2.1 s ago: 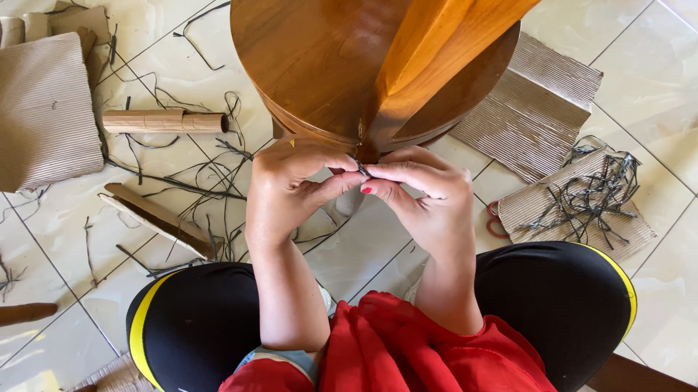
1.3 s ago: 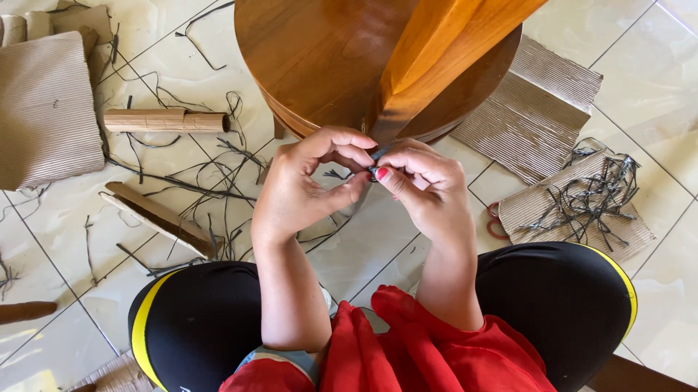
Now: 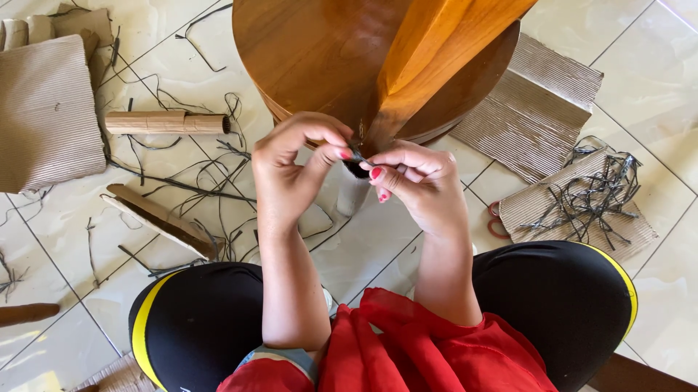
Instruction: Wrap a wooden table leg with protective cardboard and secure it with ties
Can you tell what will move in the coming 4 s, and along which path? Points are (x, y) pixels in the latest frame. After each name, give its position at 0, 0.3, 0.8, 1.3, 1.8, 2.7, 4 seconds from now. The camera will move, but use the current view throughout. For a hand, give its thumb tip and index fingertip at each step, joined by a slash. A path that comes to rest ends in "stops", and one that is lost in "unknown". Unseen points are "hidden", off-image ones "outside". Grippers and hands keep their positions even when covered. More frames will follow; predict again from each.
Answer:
dark gray plastic tie string: (357, 159) (364, 145) (372, 147) (361, 159) (360, 160) (364, 183) (384, 155)
left hand: (352, 143)/(343, 144) (336, 133)/(330, 128) (363, 134)/(368, 135) (358, 127)/(366, 131) (356, 130)/(365, 132) (336, 134)/(356, 152) (378, 152)/(378, 141)
right hand: (373, 168)/(371, 168) (385, 160)/(384, 160) (381, 160)/(375, 158) (384, 178)/(361, 166) (377, 184)/(347, 173) (358, 221)/(365, 232) (381, 154)/(388, 151)

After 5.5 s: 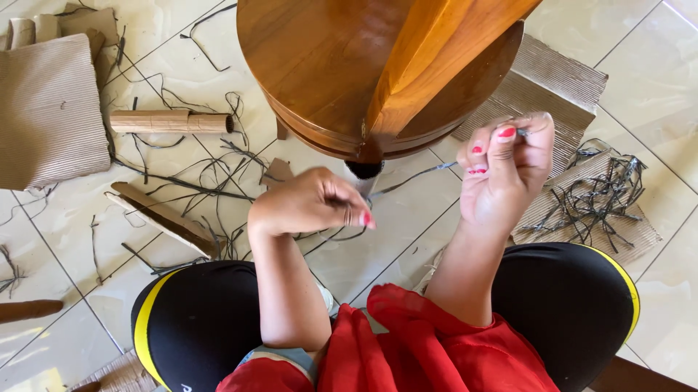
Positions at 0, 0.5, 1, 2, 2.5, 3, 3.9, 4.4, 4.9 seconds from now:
dark gray plastic tie string: (425, 171) (390, 206) (308, 163) (327, 194) (307, 169) (371, 200) (351, 195) (362, 208) (376, 174)
left hand: (363, 212)/(372, 213) (331, 259)/(324, 263) (200, 120)/(210, 110) (255, 115)/(273, 122) (276, 122)/(298, 137) (364, 184)/(347, 160) (349, 169)/(350, 152) (321, 157)/(327, 160) (353, 186)/(351, 193)
right hand: (515, 125)/(513, 130) (415, 138)/(419, 140) (347, 164)/(341, 134) (330, 231)/(367, 241) (361, 192)/(354, 195) (395, 166)/(393, 163) (349, 180)/(361, 154) (346, 177)/(362, 153) (348, 176)/(369, 156)

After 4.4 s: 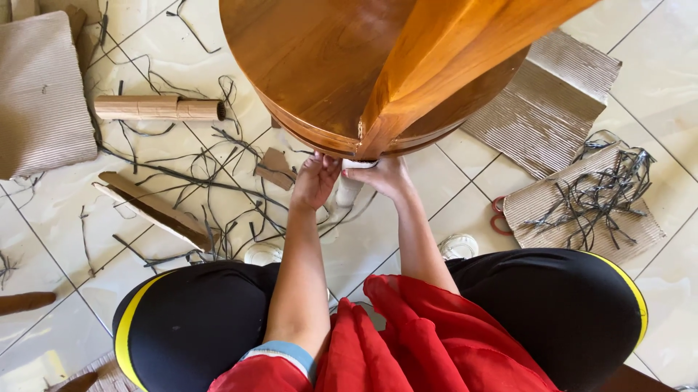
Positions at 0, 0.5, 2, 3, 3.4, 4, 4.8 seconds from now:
dark gray plastic tie string: (361, 209) (377, 174) (331, 173) (370, 165) (334, 172) (357, 171) (360, 175)
left hand: (317, 152)/(324, 156) (352, 187)/(350, 192) (318, 190)/(316, 193) (336, 187)/(342, 193) (338, 184)/(341, 187) (342, 191)/(348, 190) (311, 154)/(315, 154)
right hand: (344, 178)/(362, 149) (346, 178)/(370, 153) (339, 204)/(339, 211) (329, 195)/(334, 189) (357, 180)/(359, 178) (362, 175)/(364, 159) (422, 171)/(416, 163)

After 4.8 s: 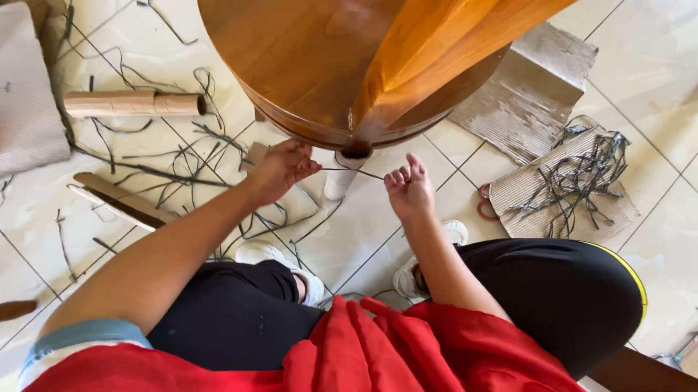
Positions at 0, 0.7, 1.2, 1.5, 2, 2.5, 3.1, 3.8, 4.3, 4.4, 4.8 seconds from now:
left hand: (303, 151)/(307, 151) (320, 183)/(326, 195) (316, 196)/(326, 201) (346, 195)/(343, 197) (349, 167)/(359, 169) (350, 159)/(351, 168) (345, 162)/(345, 164) (342, 154)/(341, 164) (340, 162)/(335, 163) (341, 162)/(335, 162) (346, 163)/(343, 160)
right hand: (414, 164)/(407, 156) (361, 168)/(365, 175) (371, 155)/(374, 155) (372, 151)/(374, 152) (369, 153)/(369, 154) (366, 152)/(365, 154) (367, 170)/(367, 181) (367, 160)/(368, 153) (347, 170)/(347, 156) (346, 168)/(347, 157) (353, 161)/(351, 165)

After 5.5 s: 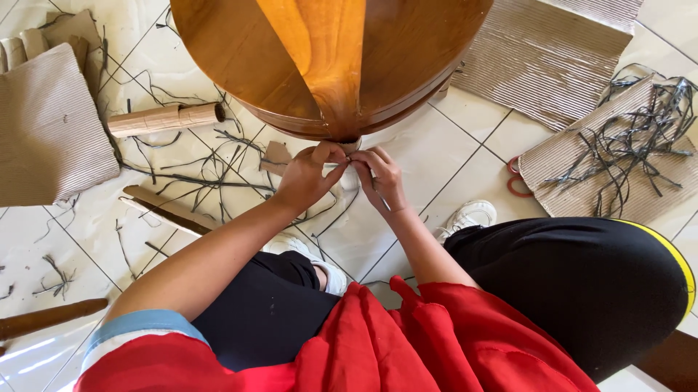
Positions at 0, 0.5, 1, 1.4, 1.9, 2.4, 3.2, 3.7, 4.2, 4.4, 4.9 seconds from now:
dark gray plastic tie string: (349, 159) (350, 156) (348, 156) (350, 152) (350, 154) (347, 156) (348, 157) (350, 150) (366, 143) (378, 143) (371, 155)
left hand: (347, 165)/(341, 153) (344, 154)/(337, 159) (341, 157)/(330, 165) (342, 154)/(331, 165) (341, 155)/(333, 160) (339, 160)/(332, 161) (348, 163)/(324, 152) (332, 155)/(314, 143) (294, 139)/(288, 140) (341, 177)/(345, 171) (369, 169)/(372, 157)
right hand: (356, 158)/(348, 157) (362, 152)/(354, 156) (358, 154)/(351, 158) (360, 149)/(358, 155) (358, 155)/(353, 157) (358, 153)/(349, 159) (351, 159)/(349, 164) (378, 139)/(372, 143) (383, 154)/(396, 136) (386, 191)/(394, 178) (374, 157)/(380, 155)

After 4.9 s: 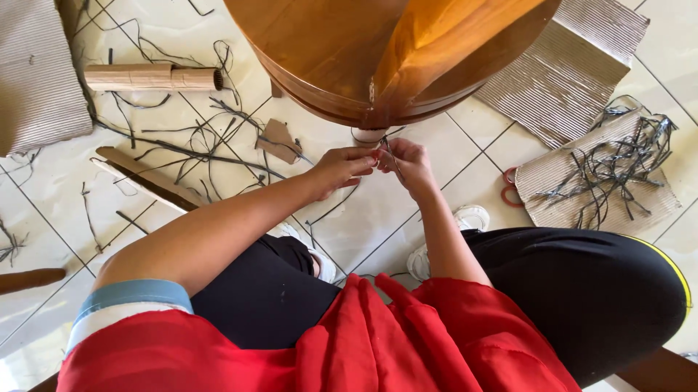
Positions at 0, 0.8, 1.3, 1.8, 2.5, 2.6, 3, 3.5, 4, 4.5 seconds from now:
dark gray plastic tie string: (331, 188) (331, 188) (331, 188) (331, 188) (328, 177) (331, 175) (317, 184) (382, 189) (394, 149) (374, 153)
left hand: (373, 163)/(374, 151) (374, 152)/(372, 150) (366, 153)/(368, 154) (324, 158)/(320, 151) (331, 163)/(335, 157) (328, 160)/(332, 156) (315, 189)/(316, 181) (335, 177)/(329, 177) (334, 148)/(329, 124) (333, 136)/(334, 135)
right hand: (377, 151)/(382, 150) (379, 157)/(381, 155) (389, 132)/(388, 141) (379, 189)/(381, 188) (347, 213)/(344, 191) (341, 201)/(340, 194) (322, 177)/(314, 170) (394, 182)/(397, 186) (400, 123)/(398, 127) (379, 136)/(372, 127)

